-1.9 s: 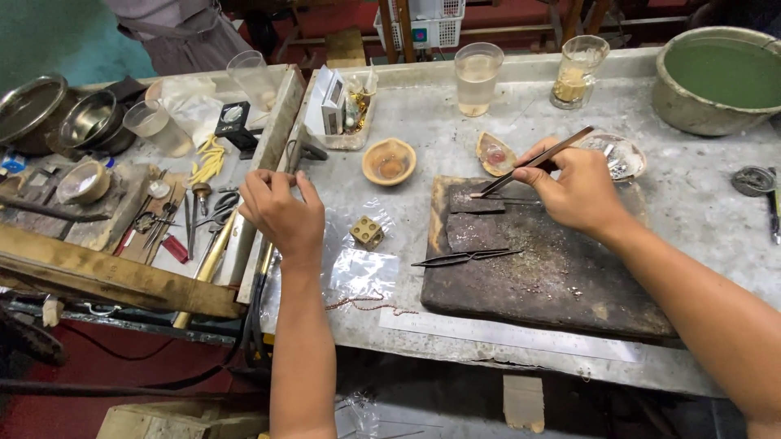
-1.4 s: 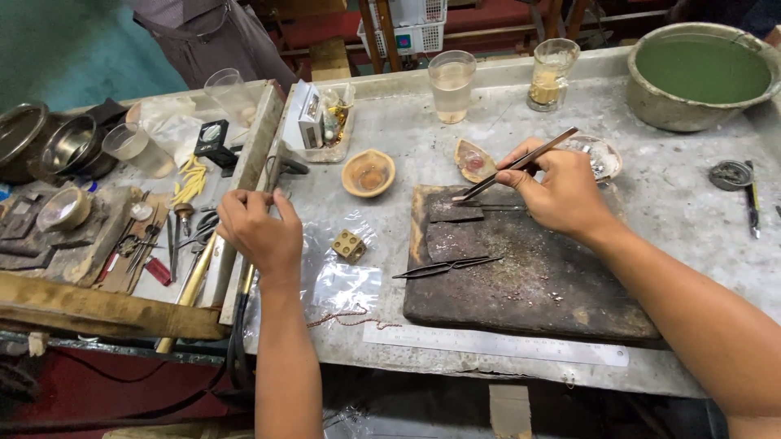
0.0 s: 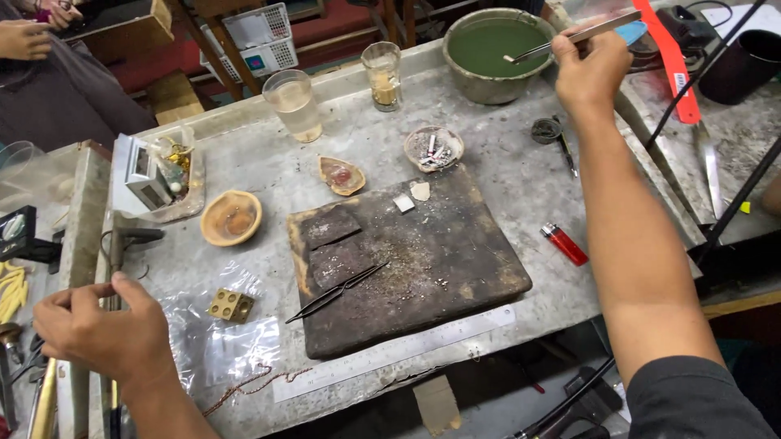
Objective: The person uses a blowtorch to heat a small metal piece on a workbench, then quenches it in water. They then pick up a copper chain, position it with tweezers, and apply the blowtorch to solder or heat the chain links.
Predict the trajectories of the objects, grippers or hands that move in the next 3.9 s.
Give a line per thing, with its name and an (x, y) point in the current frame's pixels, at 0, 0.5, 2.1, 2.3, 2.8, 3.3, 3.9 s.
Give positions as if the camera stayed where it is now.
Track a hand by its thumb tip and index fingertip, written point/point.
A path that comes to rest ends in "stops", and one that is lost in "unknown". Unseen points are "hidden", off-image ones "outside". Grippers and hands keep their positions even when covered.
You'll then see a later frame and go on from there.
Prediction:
long steel tweezers: (576, 37) (565, 42) (518, 95) (491, 135) (500, 161) (520, 209) (520, 209)
small metal piece: (509, 59) (505, 63) (483, 144) (469, 203) (475, 206) (472, 208) (471, 211)
right hand: (558, 38)/(559, 41) (550, 44)/(553, 43) (517, 87)/(520, 77) (483, 159)/(483, 153) (522, 175)/(504, 183) (481, 207)/(474, 203) (480, 212)/(476, 207)

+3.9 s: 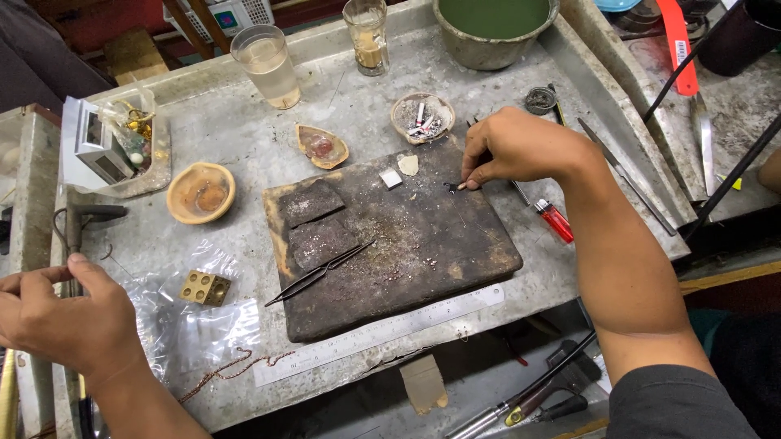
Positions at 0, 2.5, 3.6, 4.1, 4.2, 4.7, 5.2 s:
copper chain: (234, 362) (255, 345) (168, 328) (209, 292) (216, 286) (226, 317) hidden
brass blowtorch with hose: (78, 310) (81, 337) stops
left hand: (77, 258)/(67, 274) (219, 375)/(210, 371) (102, 312)/(89, 315) (81, 359)/(81, 354) (80, 371)/(79, 366) (190, 271)/(187, 265) (280, 274)/(277, 269)
right hand: (471, 188)/(467, 182) (486, 134)/(475, 123) (410, 180)/(417, 189) unknown

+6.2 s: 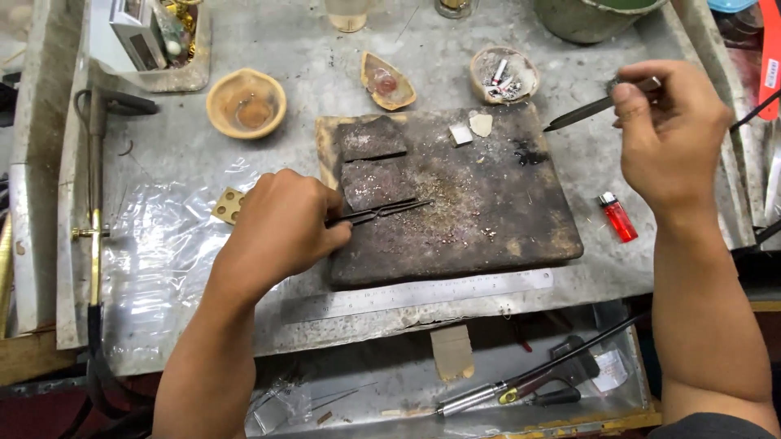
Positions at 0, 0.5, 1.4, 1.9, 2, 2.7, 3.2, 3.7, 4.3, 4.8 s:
long steel tweezers: (607, 104) (626, 78) (517, 222) (527, 188) (549, 175) (549, 176) (540, 180) (536, 158) (536, 157) (534, 163)
copper chain: hidden hidden (319, 197) (327, 191) (330, 191) (336, 186) stops
left hand: (333, 231)/(321, 237) (362, 218)/(377, 204) (389, 228)/(377, 239) (402, 215)/(416, 214) (396, 216)/(418, 214) (415, 228)/(416, 213) (416, 225)/(417, 212) (413, 220)/(411, 208) (415, 217)/(410, 212) (415, 229)/(414, 214)
right hand: (621, 83)/(621, 78) (634, 62)/(633, 64) (473, 257)/(490, 224) (509, 202)/(530, 183) (514, 196)/(529, 180) (519, 191)/(533, 178) (516, 192)/(536, 179) (509, 176)/(524, 156) (509, 174)/(524, 154) (517, 177)/(530, 160)

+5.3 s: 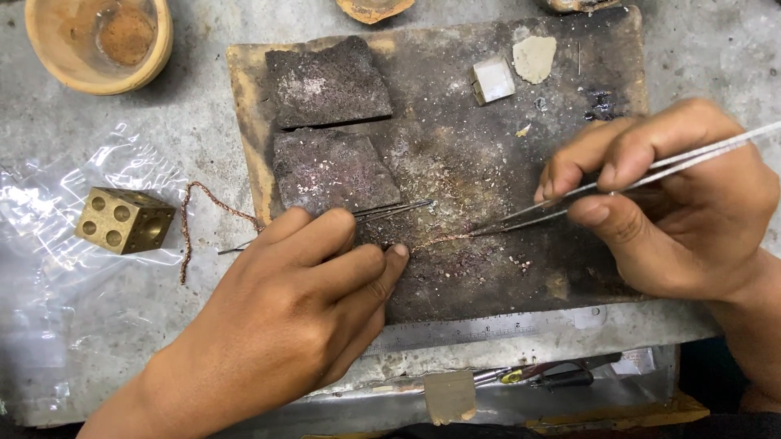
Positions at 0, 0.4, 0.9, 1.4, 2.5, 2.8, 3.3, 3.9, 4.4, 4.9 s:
long steel tweezers: (635, 178) (631, 229) (630, 232) (634, 280) (639, 205) (643, 203) (720, 130) outside (747, 225) outside
copper chain: (254, 219) (254, 220) (254, 221) (254, 219) (253, 218) (251, 216) (319, 227) stops
red lighter: (729, 212) (729, 212) (729, 212) (729, 212) (729, 212) (729, 212) (729, 212) (729, 212) (765, 232) (745, 402)
left hand: (399, 281)/(393, 255) (403, 296)/(396, 254) (404, 308)/(396, 260) (406, 298)/(386, 269) (404, 292)/(384, 274) (400, 282)/(386, 267) (246, 242)/(253, 229) outside outside outside
right hand: (584, 205)/(624, 173) (577, 229)/(635, 233) (583, 244)/(632, 240) (565, 272)/(611, 299) (585, 223)/(630, 199) (587, 224)/(627, 199) (755, 119)/(753, 105) (718, 183)/(748, 147) (736, 232)/(741, 206) outside

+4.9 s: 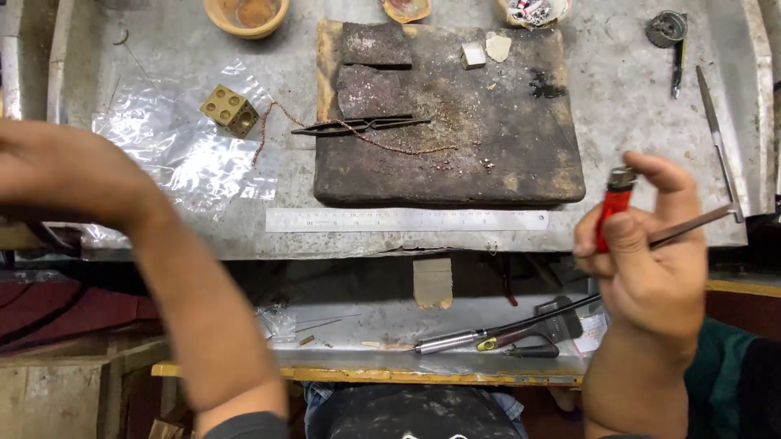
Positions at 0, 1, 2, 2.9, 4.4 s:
long steel tweezers: (665, 235) hidden (511, 30) (489, 46) (477, 51)
brass blowtorch with hose: (78, 87) (202, 51) (135, 14) (195, 78) (189, 73)
red lighter: (614, 210) (515, 97) hidden (634, 157) (634, 157)
left hand: outside/(26, 148) (126, 33)/(141, 57) (35, 2)/(78, 37) (111, 52)/(132, 64) (95, 66)/(122, 92)
right hand: (620, 213)/(631, 161) (517, 88)/(506, 40) (512, 35)/(535, 0) (470, 52)/(487, 38) (465, 50)/(484, 37)

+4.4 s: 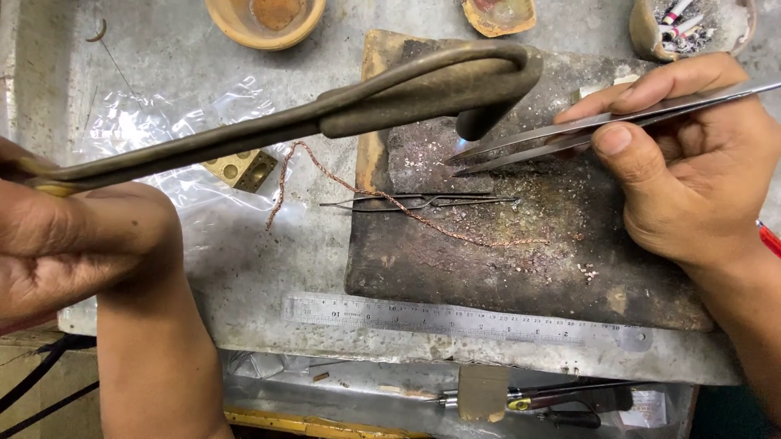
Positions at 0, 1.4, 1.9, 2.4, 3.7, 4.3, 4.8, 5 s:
long steel tweezers: (620, 126) outside outside outside outside outside stops
brass blowtorch with hose: (165, 156) hidden hidden hidden (213, 119) (201, 122) (219, 132) (227, 136)
right hand: (601, 123)/(636, 103) outside outside outside (766, 66)/outside (730, 68)/(760, 55) stops

